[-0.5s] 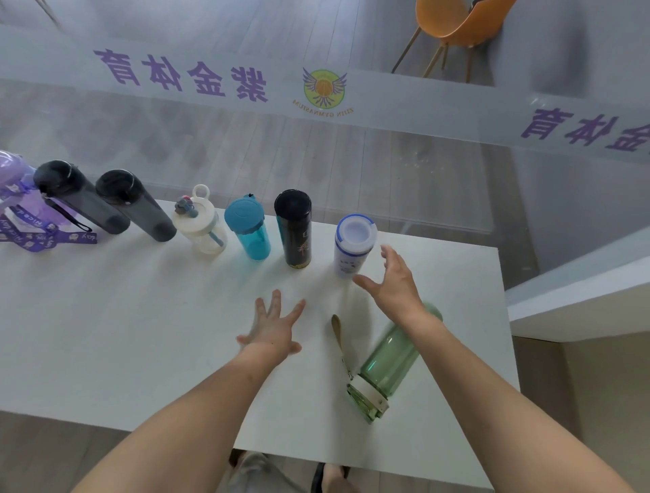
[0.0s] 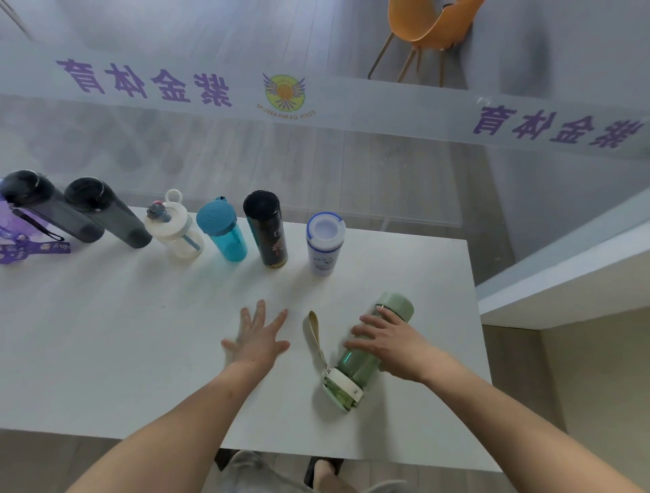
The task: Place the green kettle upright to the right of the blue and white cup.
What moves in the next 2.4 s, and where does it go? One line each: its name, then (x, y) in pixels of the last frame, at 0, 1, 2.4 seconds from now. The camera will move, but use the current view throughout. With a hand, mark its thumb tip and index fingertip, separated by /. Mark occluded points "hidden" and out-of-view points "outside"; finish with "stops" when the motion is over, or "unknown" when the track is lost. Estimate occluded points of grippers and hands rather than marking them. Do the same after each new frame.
green translucent water bottle: (366, 353) (404, 283) (391, 241)
left hand: (283, 342)/(285, 308) (325, 345)/(310, 298) (318, 355)/(314, 301)
right hand: (385, 368)/(346, 341) (383, 304)/(413, 278) (373, 264)/(396, 233)

